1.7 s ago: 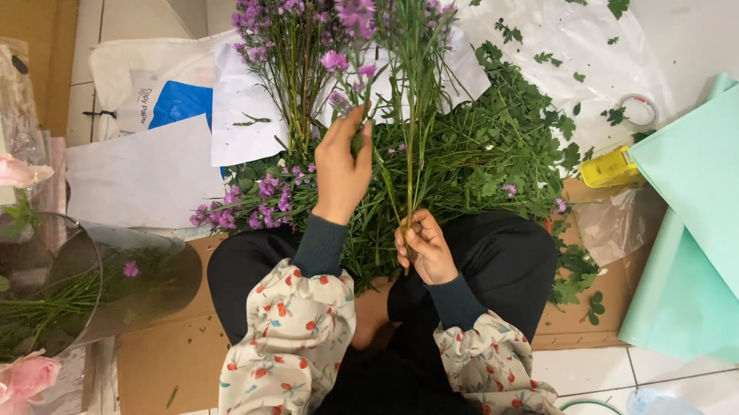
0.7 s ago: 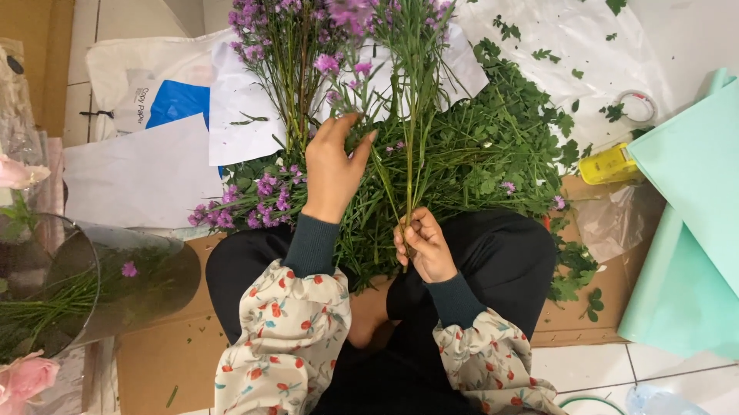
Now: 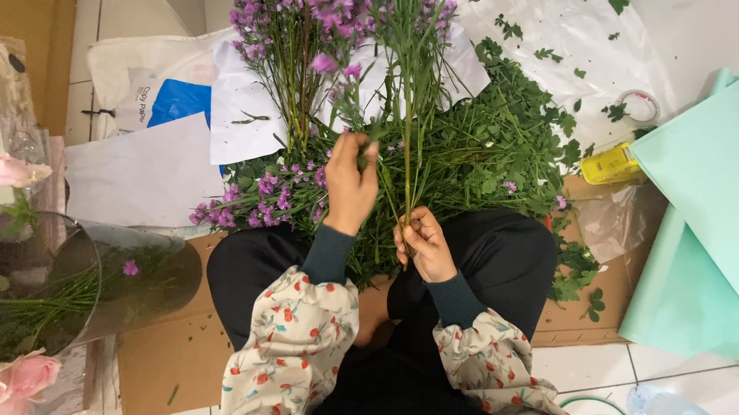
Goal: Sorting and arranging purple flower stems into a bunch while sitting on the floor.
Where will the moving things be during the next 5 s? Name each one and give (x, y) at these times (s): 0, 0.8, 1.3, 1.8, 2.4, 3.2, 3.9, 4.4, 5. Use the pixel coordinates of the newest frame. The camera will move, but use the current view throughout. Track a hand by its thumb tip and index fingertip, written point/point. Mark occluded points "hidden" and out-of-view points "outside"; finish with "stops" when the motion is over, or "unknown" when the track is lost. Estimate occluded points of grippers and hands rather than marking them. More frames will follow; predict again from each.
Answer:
purple flower stem bunch: (408, 98) (397, 100) (417, 107) (419, 107) (399, 100) (402, 97) (397, 95) (330, 87) (343, 103)
left hand: (369, 146)/(371, 148) (393, 166)/(393, 168) (422, 183)/(402, 171) (415, 197)/(403, 219) (380, 130)/(375, 112) (383, 148)/(384, 163) (396, 190)/(415, 190) (324, 206)/(330, 194) (326, 226)/(312, 198)
right hand: (408, 226)/(409, 220) (412, 221)/(410, 219) (422, 210)/(423, 204) (423, 210)/(433, 200) (414, 219)/(418, 210) (416, 218)/(420, 211) (411, 220)/(414, 212) (361, 160)/(364, 127) (355, 176)/(355, 153)

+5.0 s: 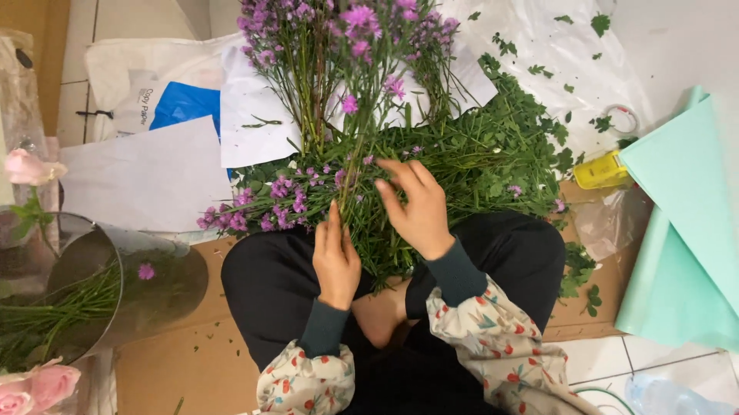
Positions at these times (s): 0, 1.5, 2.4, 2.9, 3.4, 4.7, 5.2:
purple flower stem bunch: (364, 110) (392, 112) (389, 103) (398, 105) (390, 103) stops
left hand: (344, 230)/(331, 202) (373, 244)/(373, 229) (374, 245)/(373, 228) (376, 249)/(377, 234) stops
right hand: (379, 180)/(379, 158) (396, 155)/(402, 142) (380, 149)/(391, 138) (392, 160)/(395, 172) (397, 122)/(398, 119) (426, 184)/(432, 166) (393, 145)/(396, 141)

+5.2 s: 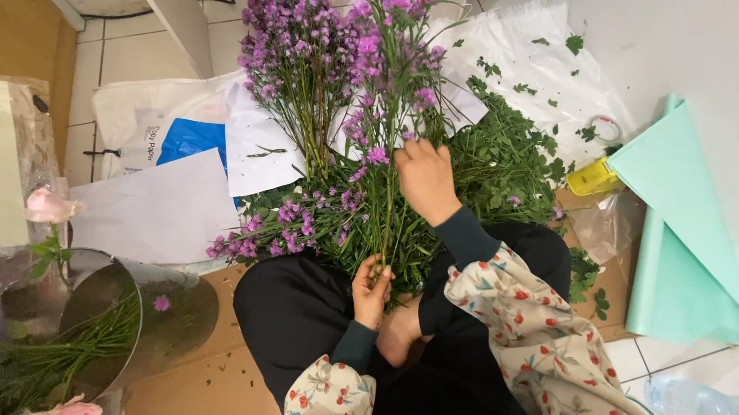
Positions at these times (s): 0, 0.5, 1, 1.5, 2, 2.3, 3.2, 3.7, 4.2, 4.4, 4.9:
purple flower stem bunch: (391, 127) (396, 129) (396, 135) (395, 133) (393, 134) (395, 137) (396, 135) (399, 134) (394, 135) (389, 133) (379, 143)
right hand: (399, 165)/(401, 161) (403, 97)/(405, 92) (439, 125)/(447, 112) (408, 76)/(412, 82) (413, 83)/(409, 91) (415, 76)/(414, 83) (444, 159)/(455, 145) (417, 123)/(415, 122) (411, 144)/(408, 150) (440, 149)/(436, 143) (401, 178)/(405, 173)

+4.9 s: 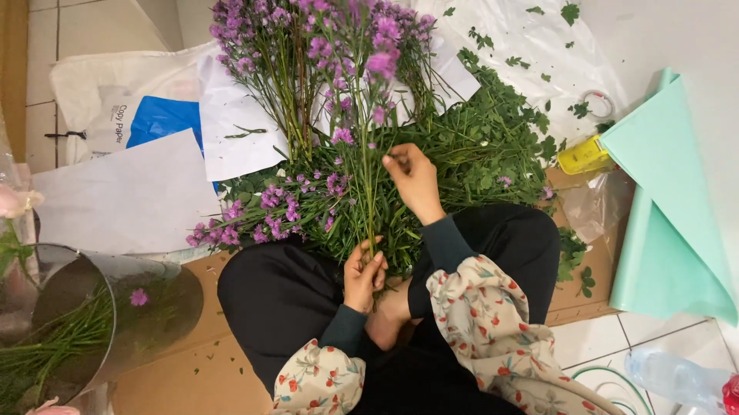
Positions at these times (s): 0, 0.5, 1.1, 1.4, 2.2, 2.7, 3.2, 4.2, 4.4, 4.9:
purple flower stem bunch: (364, 121) (356, 123) (369, 121) (358, 121) (341, 127) (387, 127) (373, 121) (353, 121) (352, 121) (358, 122)
left hand: (378, 253)/(378, 237) (368, 250)/(377, 237) (369, 252)/(383, 242) (363, 251)/(378, 241) (357, 249)/(371, 239) (371, 254)/(385, 248) (367, 253)/(382, 245) (359, 242)/(386, 256) (360, 242)/(385, 255) (366, 251)/(375, 250)
right hand: (388, 159)/(392, 154) (386, 194)/(384, 189) (383, 162)/(380, 163) (392, 185)/(391, 186) (369, 181)/(375, 169) (431, 131)/(418, 135) (405, 166)/(397, 168) (366, 176)/(363, 150) (367, 169)/(364, 164) (396, 195)/(385, 180)

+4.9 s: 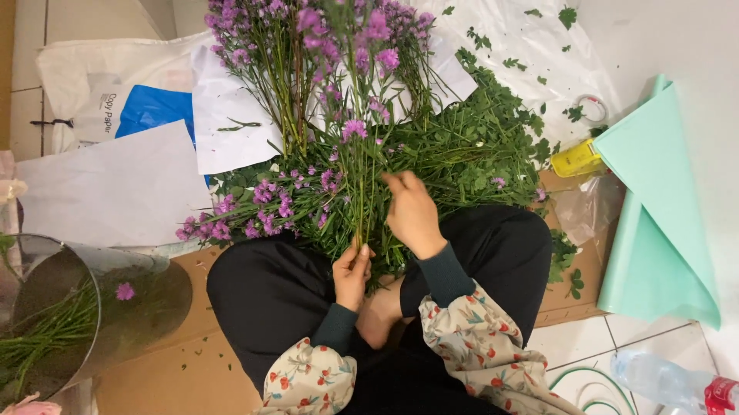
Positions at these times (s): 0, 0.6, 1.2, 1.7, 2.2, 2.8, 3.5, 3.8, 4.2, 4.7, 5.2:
purple flower stem bunch: (359, 121) (379, 114) (380, 119) (371, 119) (367, 117) (341, 116) (356, 118) (360, 118) (385, 117) (391, 118) (382, 119)
left hand: (363, 250)/(372, 250) (372, 253)/(364, 236) (365, 251)/(365, 231) (363, 251)/(366, 235) (360, 251)/(353, 230) (362, 252)/(360, 237) (365, 250)/(362, 238) (364, 247)/(360, 237) (368, 249)/(365, 238) stops
right hand: (396, 195)/(384, 180) (382, 187)/(382, 181) (390, 189)/(387, 191) (431, 166)/(426, 157) (381, 169)/(388, 145) (375, 180)/(372, 181) (368, 188)/(367, 174) (382, 200)/(376, 198) (397, 182)/(392, 179) (389, 179)/(383, 183) (397, 193)/(392, 187)

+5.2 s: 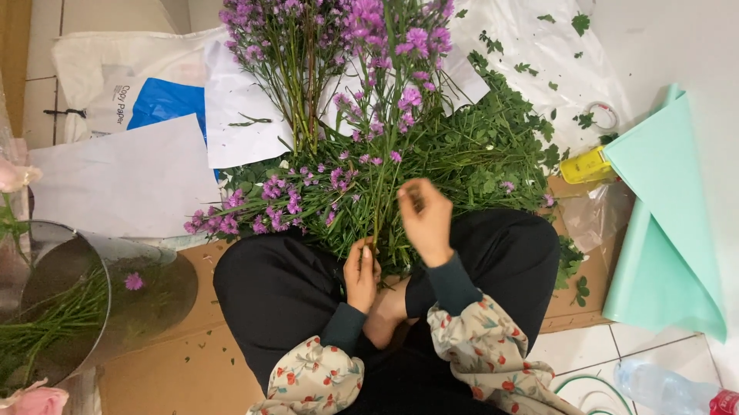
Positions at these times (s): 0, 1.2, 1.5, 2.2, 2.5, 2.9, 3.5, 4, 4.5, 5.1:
purple flower stem bunch: (390, 118) (390, 114) (388, 109) (398, 109) (403, 109) (399, 112) (394, 110) (395, 110) (383, 112) (383, 109)
right hand: (403, 192)/(399, 186) (394, 164)/(395, 171) (382, 173)/(379, 177) (423, 155)/(422, 153) (418, 147)/(417, 148) (385, 189)/(386, 195) (401, 169)/(405, 172) (400, 146)/(407, 142) (412, 153)/(416, 128) (410, 135)/(426, 125)

